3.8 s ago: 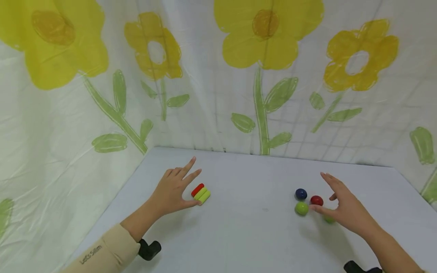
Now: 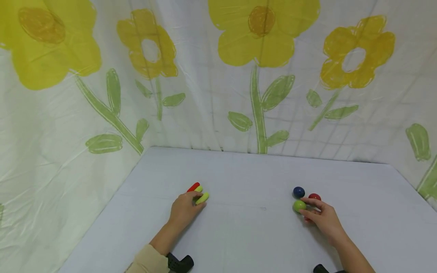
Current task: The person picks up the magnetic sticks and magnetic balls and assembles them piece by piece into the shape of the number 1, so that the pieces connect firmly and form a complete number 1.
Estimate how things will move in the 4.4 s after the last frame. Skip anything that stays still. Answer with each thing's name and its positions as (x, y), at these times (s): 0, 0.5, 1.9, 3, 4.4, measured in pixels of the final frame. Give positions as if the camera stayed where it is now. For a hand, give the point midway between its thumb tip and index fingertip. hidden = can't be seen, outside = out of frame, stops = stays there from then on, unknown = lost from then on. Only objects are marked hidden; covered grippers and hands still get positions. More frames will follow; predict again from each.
yellow-green magnetic stick: (203, 199) (204, 200) (218, 202) (241, 209) (249, 211)
green magnetic ball: (299, 206) (299, 206) (299, 206) (289, 197) (264, 188)
left hand: (201, 200) (201, 201) (216, 200) (238, 207) (247, 208)
right hand: (298, 205) (298, 205) (297, 205) (288, 196) (262, 187)

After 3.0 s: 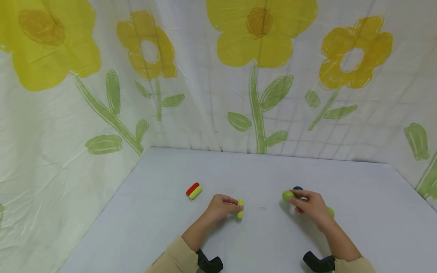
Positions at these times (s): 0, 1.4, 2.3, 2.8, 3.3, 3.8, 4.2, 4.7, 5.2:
yellow-green magnetic stick: (240, 209) (249, 211) stops
green magnetic ball: (288, 196) (264, 188) (251, 190) (250, 192) stops
left hand: (238, 207) (246, 208) stops
right hand: (287, 195) (261, 187) (249, 189) stops

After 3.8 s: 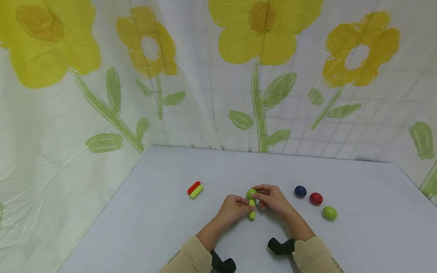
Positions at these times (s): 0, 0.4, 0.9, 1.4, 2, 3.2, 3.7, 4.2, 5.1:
right hand: (249, 193) (250, 193) (250, 193) (251, 192) (266, 189) (308, 204) (320, 207) (328, 210) (327, 211)

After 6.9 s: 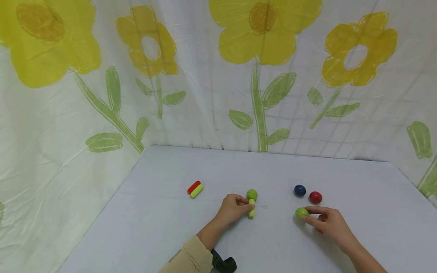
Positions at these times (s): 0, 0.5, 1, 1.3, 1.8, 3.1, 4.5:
green magnetic ball: (302, 215) (284, 216) (271, 218) (264, 221) (257, 224) (251, 222) (249, 217)
right hand: (299, 214) (281, 216) (268, 218) (262, 220) (254, 223) (250, 220) (248, 214)

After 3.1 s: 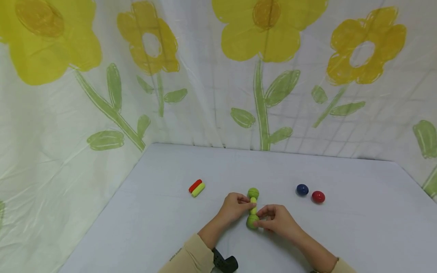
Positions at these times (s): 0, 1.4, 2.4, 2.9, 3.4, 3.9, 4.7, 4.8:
yellow-green magnetic stick: (253, 206) (251, 202) (251, 192) (250, 188) stops
yellow-green magnetic stick: (199, 190) (199, 190) (199, 190) (199, 190) (199, 190) (202, 187) (208, 189) (211, 187)
green magnetic ball: (253, 193) (251, 189) (251, 181) (250, 178) stops
green magnetic ball: (253, 221) (251, 216) (252, 205) (250, 201) stops
left hand: (250, 205) (248, 201) (228, 189) (205, 184) (196, 186) (196, 190) (204, 190) (207, 189)
right hand: (252, 220) (250, 214) (251, 204) (250, 199) stops

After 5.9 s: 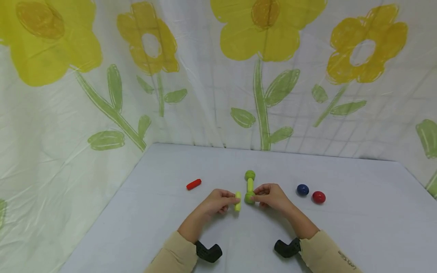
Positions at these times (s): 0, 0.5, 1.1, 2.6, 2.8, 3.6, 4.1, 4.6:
yellow-green magnetic stick: (238, 201) (245, 209) (246, 211) (246, 210) (249, 211) stops
left hand: (236, 201) (243, 208) (244, 209) (243, 210) (246, 210) stops

